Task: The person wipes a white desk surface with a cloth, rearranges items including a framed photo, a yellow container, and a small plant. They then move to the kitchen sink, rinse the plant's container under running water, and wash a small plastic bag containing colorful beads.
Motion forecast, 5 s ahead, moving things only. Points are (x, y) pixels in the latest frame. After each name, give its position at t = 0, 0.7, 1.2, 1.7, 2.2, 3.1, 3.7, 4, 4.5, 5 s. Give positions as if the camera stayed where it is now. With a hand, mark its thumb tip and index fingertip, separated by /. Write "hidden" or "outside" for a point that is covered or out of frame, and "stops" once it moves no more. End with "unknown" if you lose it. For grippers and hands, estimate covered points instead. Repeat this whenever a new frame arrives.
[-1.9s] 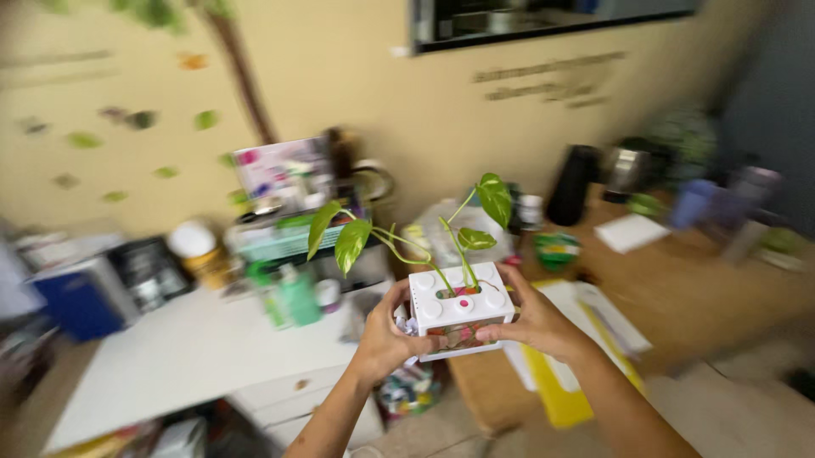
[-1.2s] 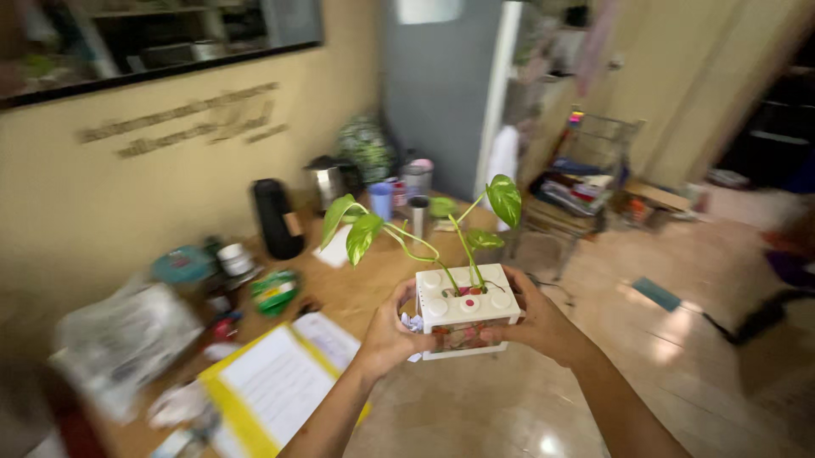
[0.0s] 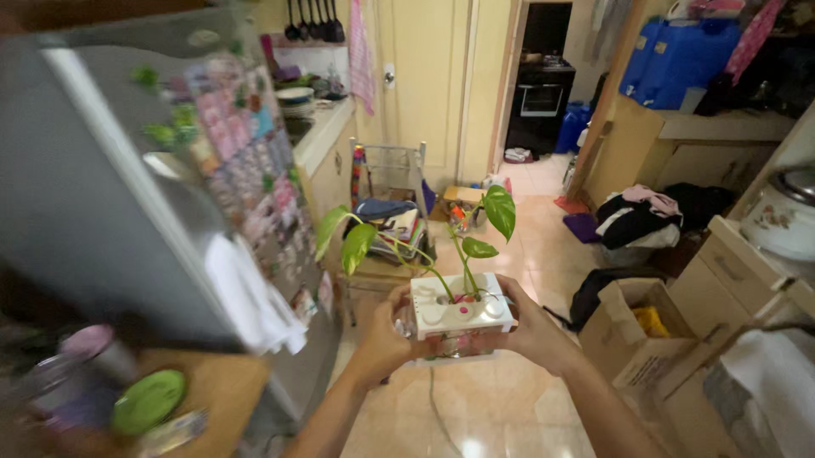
green pothos plant cuttings: (427, 246) (697, 215) (624, 141) (580, 97) (525, 111) (393, 135) (237, 186) (184, 223) (163, 257) (148, 279)
white slotted planter frame: (461, 309) (710, 257) (642, 170) (595, 114) (538, 131) (401, 157) (260, 214) (213, 248) (198, 283) (183, 302)
clear container of colorful beads: (461, 343) (724, 278) (651, 180) (601, 120) (542, 138) (400, 175) (268, 233) (224, 266) (210, 299) (197, 317)
crumpled white paper wad: (402, 324) (490, 313) (502, 257) (479, 213) (445, 216) (324, 265) hidden hidden hidden hidden
left hand: (447, 345)/(426, 286) (526, 323)/(485, 277) (529, 263)/(505, 234) (508, 213)/(478, 192) (470, 215)/(443, 194) (353, 262)/(316, 245) (261, 309)/(222, 299) (227, 338)/(179, 336) (203, 405)/(174, 398) (202, 413)/(180, 414)
right hand: (476, 348)/(484, 281) (559, 319)/(543, 265) (555, 258)/(541, 215) (515, 211)/(501, 182) (485, 210)/(469, 175) (367, 248)/(338, 217) (273, 293)/(240, 270) (240, 324)/(209, 305) (237, 351)/(213, 335) (222, 365)/(194, 347)

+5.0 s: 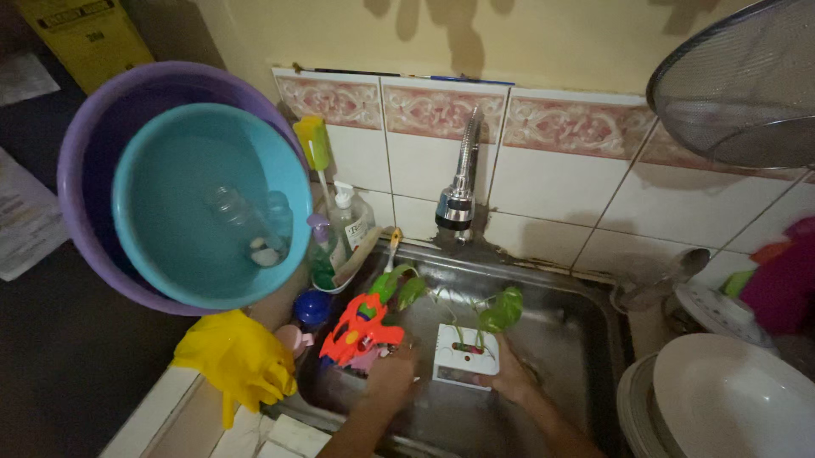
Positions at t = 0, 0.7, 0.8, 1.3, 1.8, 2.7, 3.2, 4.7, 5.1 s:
green pothos plant cuttings: (453, 308) (315, 411) (315, 411) (315, 411) (315, 411) (315, 411) (315, 411) (449, 257) (470, 267)
white slotted planter frame: (466, 356) (365, 428) (365, 428) (365, 428) (365, 428) (365, 428) (365, 428) (475, 302) (499, 329)
clear container of colorful beads: (462, 377) (385, 428) (369, 438) (369, 438) (369, 438) (369, 438) (369, 438) (475, 328) hidden
crumpled white paper wad: hidden (476, 409) (489, 417) outside outside outside hidden hidden hidden
chrome faucet handle: (463, 235) (463, 235) (463, 235) (463, 235) (463, 235) (463, 235) (463, 235) (465, 202) (477, 200)
left hand: (416, 384)/(411, 360) (464, 359)/(482, 376) (481, 369)/(489, 391) (517, 435)/outside (476, 423)/(465, 402) outside/(424, 442) (459, 426)/(465, 407) (483, 351)/(465, 298) (497, 377)/(485, 335)
right hand: (474, 380)/(488, 332) (500, 408)/(491, 407) (509, 423)/(499, 419) outside outside outside outside (460, 232)/(468, 214) (461, 256)/(461, 217)

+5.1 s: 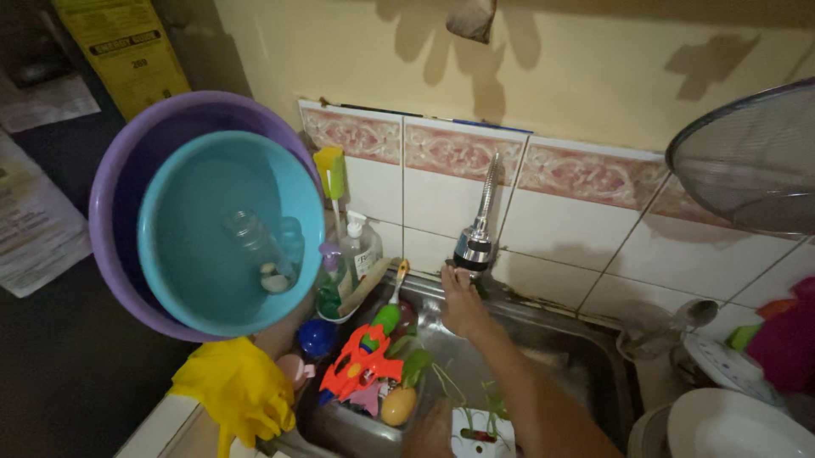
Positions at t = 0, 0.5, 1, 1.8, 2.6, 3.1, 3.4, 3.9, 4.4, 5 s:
green pothos plant cuttings: (446, 382) (465, 398) (445, 398) (449, 393) (494, 319) (431, 306) (429, 304) (471, 291) (447, 309) (490, 356)
white slotted planter frame: (481, 439) (486, 454) (462, 449) (470, 438) (526, 381) (493, 382) (508, 369) (555, 368) (512, 376) (552, 415)
chrome faucet handle: (458, 270) (440, 285) stops
left hand: (480, 453)/(469, 397) outside/(457, 408) outside/(440, 405) outside/(449, 400) (500, 336)/(495, 337) (452, 319)/(449, 324) (447, 312)/(453, 308) (480, 298)/(485, 295) (464, 329)/(470, 323) (511, 369)/(509, 365)
right hand: (444, 305)/(445, 265) (458, 334)/(444, 327) (475, 349)/(456, 324) outside/(482, 392) (522, 399)/(527, 338) (499, 400)/(499, 343) (507, 390)/(513, 331) (532, 379)/(552, 324) (516, 392)/(519, 329) (546, 425)/(558, 363)

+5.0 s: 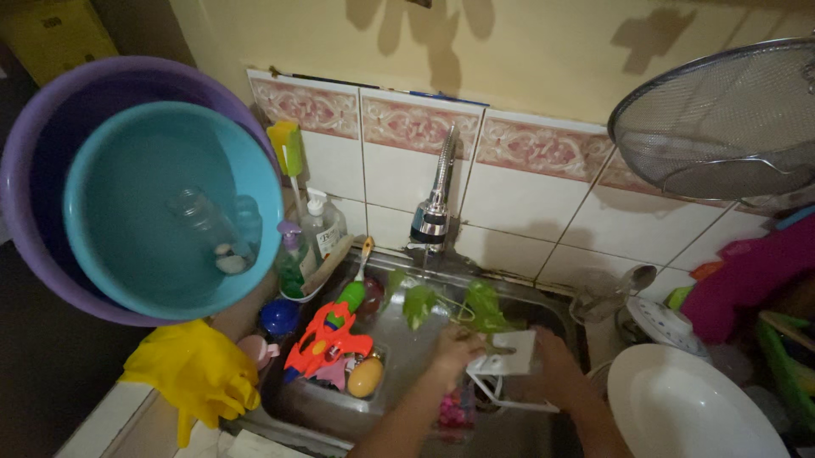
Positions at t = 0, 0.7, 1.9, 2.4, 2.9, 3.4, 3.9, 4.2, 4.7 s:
green pothos plant cuttings: (448, 308) (449, 287) (412, 294) (428, 306) (472, 311) (430, 296) (433, 270) (387, 253) (376, 234)
white slotted planter frame: (503, 360) (501, 356) (485, 342) (488, 361) (514, 370) (483, 356) (474, 340) (445, 328) (429, 309)
left hand: (482, 335)/(481, 332) (477, 316)/(479, 310) (437, 311)/(436, 314) (454, 329)/(451, 326) (499, 338)/(493, 343) (458, 312)/(458, 313) (458, 293)/(458, 296) (418, 272)/(416, 276) (403, 254)/(400, 257)
right hand: (511, 384)/(525, 329) (502, 369)/(524, 341) (484, 370)/(509, 326) (486, 384)/(520, 346) (505, 384)/(538, 361) (488, 375)/(511, 344) (475, 362)/(514, 321) (450, 351)/(481, 308) (433, 327)/(462, 287)

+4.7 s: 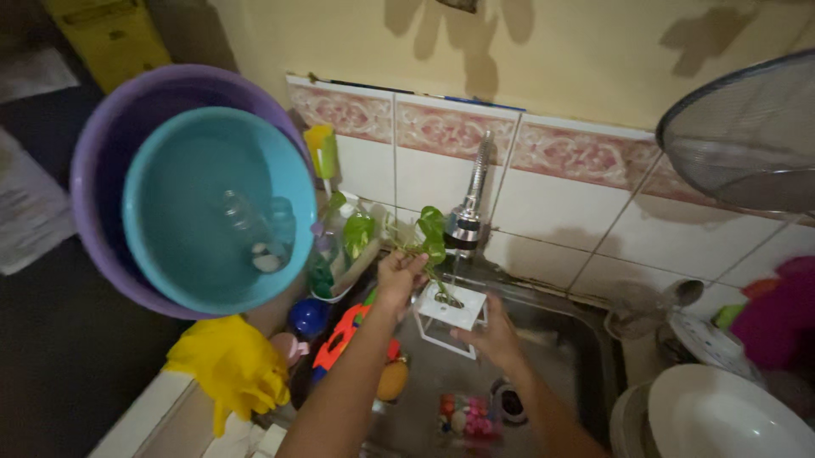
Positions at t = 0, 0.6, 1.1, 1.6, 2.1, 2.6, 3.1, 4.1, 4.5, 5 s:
green pothos plant cuttings: (397, 237) (347, 228) (430, 281) (469, 299) (456, 274) (423, 276) (411, 285) (438, 272) (423, 266) (356, 248)
white slotted planter frame: (450, 314) (415, 309) (496, 365) (528, 375) (515, 358) (502, 354) (502, 353) (508, 352) (510, 356) (502, 360)
left hand: (424, 258)/(421, 261) (383, 248)/(380, 246) (457, 305)/(454, 296) (502, 324)/(495, 322) (487, 299)/(479, 298) (455, 295)/(450, 287) (442, 298)/(439, 296) (453, 292)/(450, 285) (449, 285)/(443, 273) (388, 262)/(382, 256)
right hand: (453, 333)/(483, 293) (421, 319)/(442, 274) (480, 367)/(510, 328) (502, 370)/(532, 335) (499, 355)/(536, 327) (488, 358)/(521, 325) (490, 359)/(525, 325) (493, 362)/(527, 318) (500, 363)/(534, 323) (492, 370)/(529, 332)

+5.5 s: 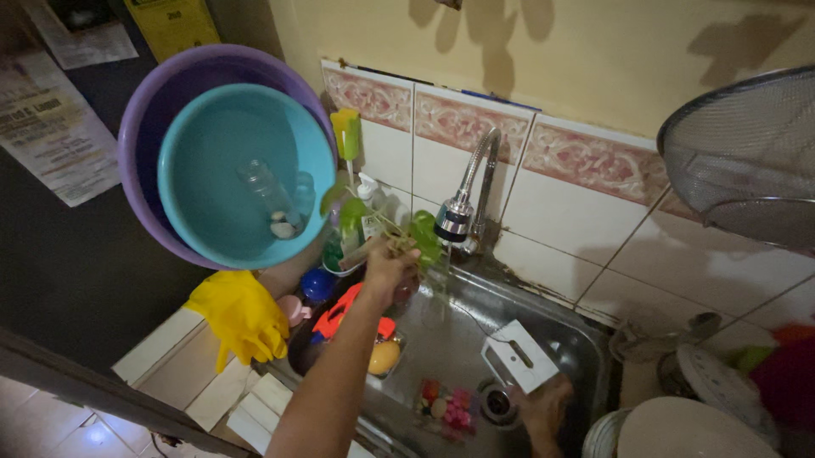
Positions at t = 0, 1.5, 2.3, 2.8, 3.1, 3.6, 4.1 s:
green pothos plant cuttings: (392, 232) (451, 251) (476, 281) (424, 245) (446, 263) (462, 279) (464, 284)
left hand: (416, 253)/(411, 247) (467, 272)/(467, 263) (466, 300)/(469, 288) (417, 262)/(420, 262) (441, 285)/(440, 278) (451, 299)/(455, 273) (469, 282)/(468, 267)
right hand: (509, 385)/(553, 368) (466, 291)/(467, 279) (496, 287)/(489, 275) (487, 297)/(487, 294) (473, 321)/(464, 320) (463, 333)/(463, 318) (462, 323)/(463, 310)

